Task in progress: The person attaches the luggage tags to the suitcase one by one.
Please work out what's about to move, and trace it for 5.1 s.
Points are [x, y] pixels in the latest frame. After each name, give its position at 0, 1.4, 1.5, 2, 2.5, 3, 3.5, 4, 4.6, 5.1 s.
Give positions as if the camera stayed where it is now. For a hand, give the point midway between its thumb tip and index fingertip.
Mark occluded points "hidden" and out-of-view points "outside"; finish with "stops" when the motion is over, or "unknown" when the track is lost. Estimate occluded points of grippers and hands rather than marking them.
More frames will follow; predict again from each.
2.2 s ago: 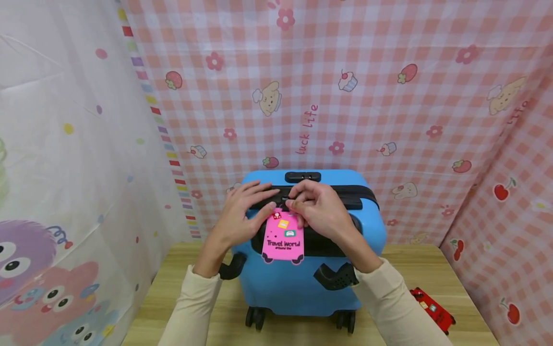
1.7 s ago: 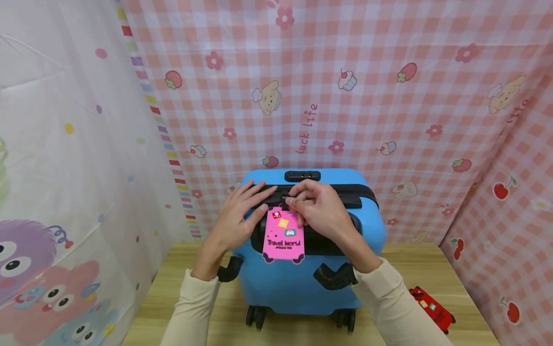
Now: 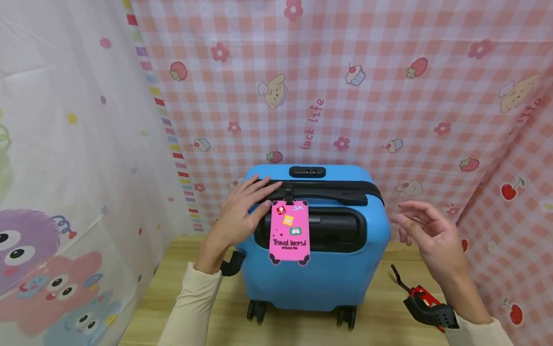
red luggage tag: [425, 302] [425, 302] [425, 302] [430, 306] [425, 314] [419, 315] [411, 317] [406, 319] [399, 316] [402, 307]
right hand: [392, 210] [424, 269] [423, 272] [418, 287] [416, 290] [413, 294] [403, 293] [395, 297] [387, 291] [392, 278]

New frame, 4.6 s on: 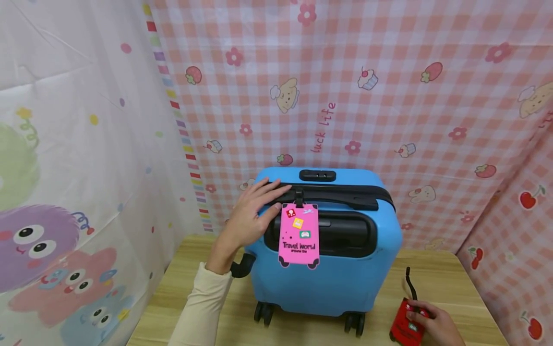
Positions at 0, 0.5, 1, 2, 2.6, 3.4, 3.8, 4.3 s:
red luggage tag: [410, 323] [413, 313] [411, 291] [426, 266] [419, 259] [396, 283] [389, 277] [377, 265]
right hand: [398, 299] [402, 285] [404, 261] [420, 232] [411, 221] [382, 239] [373, 235] [363, 225]

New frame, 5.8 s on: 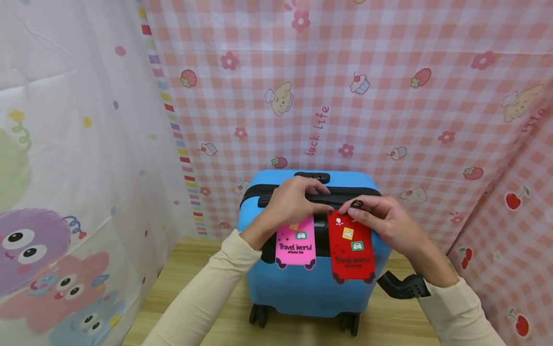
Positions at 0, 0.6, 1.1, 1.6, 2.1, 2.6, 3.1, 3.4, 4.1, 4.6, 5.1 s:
red luggage tag: [352, 245] [345, 245] [345, 245] [345, 248] [344, 246] [339, 242] [340, 243] [338, 242] [329, 238] stops
left hand: [328, 199] [326, 198] [325, 193] [324, 189] [321, 189] [321, 180] [324, 184] [325, 189] [326, 188] [326, 192] [327, 194]
right hand: [341, 209] [337, 209] [335, 210] [337, 212] [336, 214] [333, 210] [328, 210] [329, 209] [332, 205] [333, 202] [338, 201]

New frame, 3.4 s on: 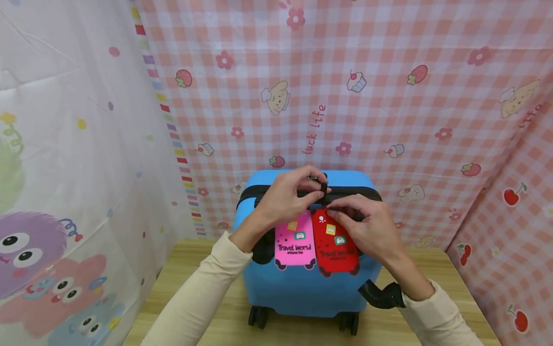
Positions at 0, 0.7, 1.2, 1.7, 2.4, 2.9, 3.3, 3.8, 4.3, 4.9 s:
right hand: [326, 208] [329, 204] [330, 201] [335, 200] [334, 200] [330, 198] stops

